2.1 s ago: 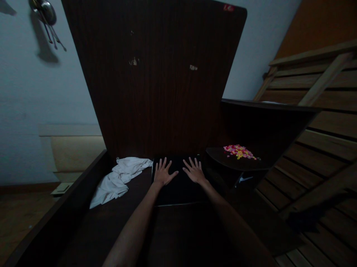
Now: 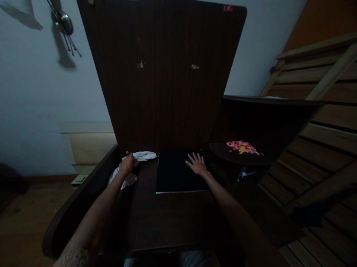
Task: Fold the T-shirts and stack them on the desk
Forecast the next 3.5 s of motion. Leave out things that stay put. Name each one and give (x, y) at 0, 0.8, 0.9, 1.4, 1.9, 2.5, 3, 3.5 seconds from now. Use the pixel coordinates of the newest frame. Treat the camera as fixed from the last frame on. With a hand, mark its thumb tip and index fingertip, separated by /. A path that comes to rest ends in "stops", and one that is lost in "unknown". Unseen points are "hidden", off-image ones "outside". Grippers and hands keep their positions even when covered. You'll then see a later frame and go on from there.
white T-shirt: (131, 167) (157, 147) (157, 152) (160, 164) (162, 166) (166, 161) (167, 163) (170, 168)
left hand: (135, 160)/(133, 159) (130, 129)/(126, 137) (120, 131)/(118, 138) (133, 139)/(129, 144) (138, 138)/(135, 143) (134, 139)/(131, 144) (134, 159)/(135, 158) (146, 166)/(143, 162)
right hand: (186, 162)/(189, 155) (173, 146)/(172, 148) (182, 141)/(182, 142) (176, 150)/(176, 147) (169, 152)/(165, 150) (182, 138)/(186, 143) (202, 147)/(198, 146) (194, 146)/(193, 150)

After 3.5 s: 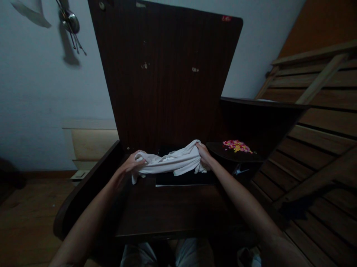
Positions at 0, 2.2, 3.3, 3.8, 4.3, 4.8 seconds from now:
white T-shirt: (170, 162) (173, 196) (173, 194) (172, 190) (173, 194) (173, 195)
left hand: (147, 160)/(144, 157) (138, 156)/(137, 158) (147, 149)/(145, 151) (143, 143)/(143, 144) (148, 150)/(145, 152) (148, 156)/(150, 152)
right hand: (192, 143)/(192, 147) (194, 156)/(195, 154) (193, 152)/(192, 150) (199, 143)/(198, 144) (198, 151)/(197, 151) (180, 153)/(178, 152)

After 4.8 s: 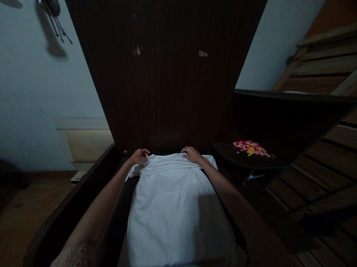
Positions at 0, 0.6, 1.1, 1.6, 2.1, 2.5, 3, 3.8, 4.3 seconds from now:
white T-shirt: (176, 205) (175, 205) (176, 204) (175, 203) (175, 199) (175, 197) (175, 201) (174, 205) (173, 204)
left hand: (148, 160)/(150, 155) (146, 155)/(147, 155) (147, 156)/(150, 155) (153, 152)/(151, 153) (152, 149)/(150, 149) (151, 153)/(152, 147) (129, 172)/(131, 171) (126, 161)/(122, 158) (113, 156)/(112, 152)
right hand: (184, 156)/(181, 155) (185, 153)/(178, 150) (183, 152)/(180, 151) (182, 154)/(179, 154) (182, 146)/(180, 147) (181, 151)/(179, 149) (203, 159)/(203, 156) (208, 155)/(209, 153) (211, 149)/(212, 150)

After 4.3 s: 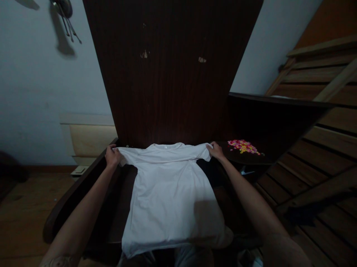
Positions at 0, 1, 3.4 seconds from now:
left hand: (116, 150)/(116, 146) (132, 182)/(127, 181) (133, 157)/(136, 155)
right hand: (207, 146)/(208, 147) (210, 175)/(215, 181) (207, 151)/(213, 147)

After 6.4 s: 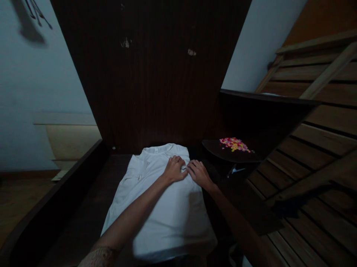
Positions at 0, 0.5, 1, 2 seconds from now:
left hand: (186, 169)/(184, 165) (182, 173)/(182, 171) (187, 171)/(189, 168) (175, 155)/(175, 156)
right hand: (189, 169)/(187, 169) (193, 158)/(191, 158) (185, 151)/(183, 148) (195, 172)/(190, 165)

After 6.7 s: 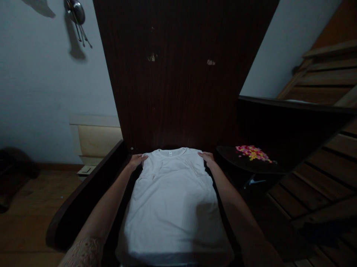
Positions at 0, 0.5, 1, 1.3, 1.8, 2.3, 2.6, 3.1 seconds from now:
white T-shirt: (174, 202) (174, 203) (174, 211) (174, 211) (175, 211) (173, 214) (172, 213) (173, 210)
left hand: (149, 156)/(146, 157) (152, 152)/(151, 155) (170, 155)/(171, 158) (170, 156)/(172, 156) (174, 159)/(172, 155) (173, 153)/(168, 149) (169, 150)/(165, 148) (177, 169)/(170, 170)
right hand: (196, 152)/(200, 155) (191, 150)/(192, 151) (172, 155)/(173, 159) (173, 156)/(174, 161) (175, 158)/(170, 159) (172, 153)/(171, 152) (168, 146)/(171, 147) (170, 139)/(172, 140)

